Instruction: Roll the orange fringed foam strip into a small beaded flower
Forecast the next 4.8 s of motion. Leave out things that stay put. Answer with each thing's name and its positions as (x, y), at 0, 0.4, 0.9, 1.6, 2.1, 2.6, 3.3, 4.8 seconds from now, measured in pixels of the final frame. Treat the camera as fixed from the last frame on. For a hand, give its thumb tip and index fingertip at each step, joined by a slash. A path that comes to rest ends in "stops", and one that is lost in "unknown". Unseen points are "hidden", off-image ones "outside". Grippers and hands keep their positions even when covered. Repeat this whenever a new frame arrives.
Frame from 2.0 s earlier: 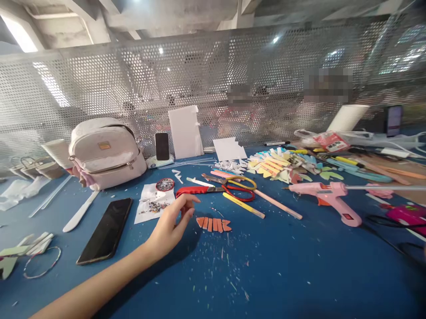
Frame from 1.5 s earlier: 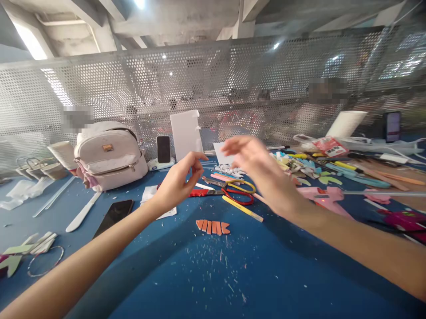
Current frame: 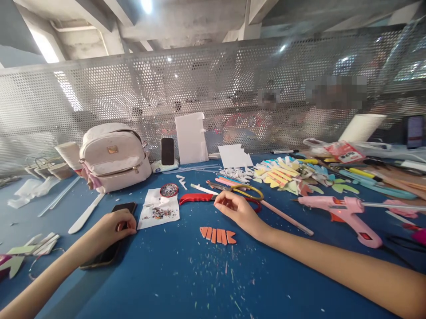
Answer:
thin clear beading thread: (205, 202) (207, 214) (210, 227) (210, 235) (211, 235) (211, 235) (211, 235) hidden
left hand: (136, 227)/(133, 232) (195, 224)/(196, 225) (201, 227)/(197, 218) (202, 234)/(198, 223) (203, 234)/(197, 223) (203, 233)/(198, 222) (203, 233)/(198, 223) (205, 233)/(205, 236)
right hand: (215, 203)/(216, 207) (213, 209)/(215, 213) (220, 227)/(222, 231) (220, 231)/(225, 235) (221, 232)/(226, 236) (220, 232)/(225, 236) (220, 232)/(225, 236) (211, 237)/(212, 237)

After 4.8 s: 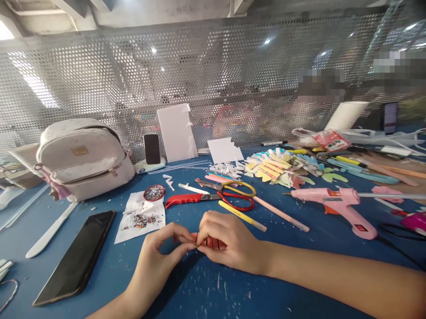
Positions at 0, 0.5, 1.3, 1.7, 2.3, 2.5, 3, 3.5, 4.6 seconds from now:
thin clear beading thread: hidden hidden hidden hidden hidden hidden (199, 216) (195, 223) (195, 228)
left hand: (193, 241)/(192, 246) (190, 236)/(191, 240) (159, 237)/(164, 242) (109, 305)/(105, 308) (104, 304)/(92, 318) (116, 295)/(107, 308) (185, 231)/(184, 222) (176, 232)/(169, 210) (176, 233)/(169, 211)
right hand: (198, 247)/(200, 247) (199, 239)/(203, 241) (200, 227)/(202, 232) (202, 227)/(202, 231) (204, 216)/(205, 220) (209, 206)/(210, 209) (207, 206)/(210, 210) (209, 215)/(214, 222) (207, 223)/(212, 228)

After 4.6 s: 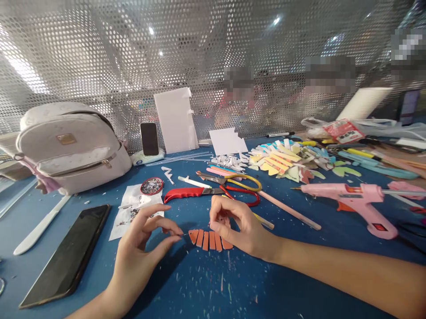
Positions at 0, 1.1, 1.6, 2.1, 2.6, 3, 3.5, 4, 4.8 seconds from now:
thin clear beading thread: (198, 227) hidden hidden hidden (204, 231) hidden hidden hidden (199, 244)
left hand: (176, 232)/(168, 208) (203, 257)/(193, 241) (199, 252)/(195, 240) (197, 253)/(199, 247) (195, 253)/(199, 246) (194, 245)/(195, 237) (158, 203)/(157, 207) (158, 208)/(158, 213) (189, 241)/(182, 230)
right hand: (211, 221)/(217, 227) (203, 262)/(201, 261) (203, 260)/(204, 260) (202, 273)/(204, 262) (206, 210)/(208, 217) (202, 236)/(200, 238) (204, 229)/(205, 235) (203, 233)/(206, 237) (211, 238)/(214, 242)

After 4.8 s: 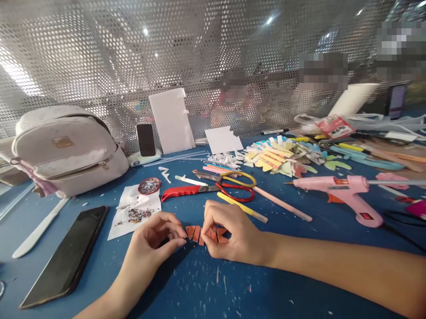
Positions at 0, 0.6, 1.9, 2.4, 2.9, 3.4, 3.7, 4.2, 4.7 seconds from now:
thin clear beading thread: (194, 238) (193, 240) hidden hidden hidden hidden hidden (183, 219) (184, 226)
left hand: (185, 236)/(178, 226) (186, 237)/(179, 227) (192, 245)/(187, 242) (197, 252)/(191, 256) (203, 265)/(201, 274) (196, 263)/(196, 272) (192, 261)/(191, 270) (160, 221)/(159, 227) (167, 229)/(167, 238)
right hand: (205, 233)/(208, 236) (206, 233)/(208, 238) (199, 247)/(197, 246) (197, 257)/(197, 257) (203, 223)/(206, 226) (204, 214)/(199, 223) (199, 218)/(196, 222) (199, 216)/(202, 222) (197, 224)/(197, 223)

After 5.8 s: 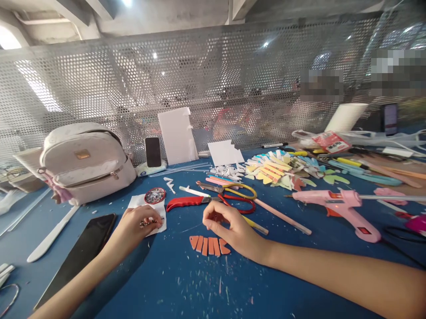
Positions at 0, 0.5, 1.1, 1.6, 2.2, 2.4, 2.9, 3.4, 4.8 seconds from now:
left hand: (161, 221)/(163, 227) (160, 214)/(160, 219) (182, 238)/(175, 241) (184, 243)/(178, 245) (186, 247)/(180, 240) (186, 248)/(180, 241) (185, 245)/(180, 235) (181, 240)/(176, 229) (182, 239)/(176, 229)
right hand: (204, 219)/(208, 226) (204, 219)/(207, 225) (207, 222)/(210, 227) (209, 221)/(212, 227) (210, 220)/(212, 226) (209, 221)/(213, 228) (210, 216)/(213, 222) stops

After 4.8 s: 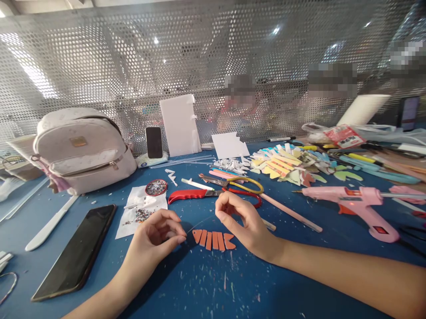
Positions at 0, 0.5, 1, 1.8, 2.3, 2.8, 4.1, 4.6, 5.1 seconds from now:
thin clear beading thread: (200, 222) (201, 222) (200, 221) (200, 221) (200, 221) (196, 219) (194, 221) (194, 226) (197, 233)
left hand: (185, 233)/(179, 223) (186, 233)/(179, 222) (185, 233)/(179, 223) (185, 232)/(178, 222) (184, 231)/(178, 222) (177, 230)/(172, 221) (174, 227)/(169, 217) (177, 232)/(172, 222) (182, 237)/(178, 224)
right hand: (218, 210)/(221, 218) (219, 210)/(222, 218) (218, 209)/(221, 217) (218, 208)/(221, 217) (217, 210)/(221, 219) (215, 213)/(219, 220) (213, 218)/(217, 224) (212, 223)/(214, 227) (208, 231)/(210, 234)

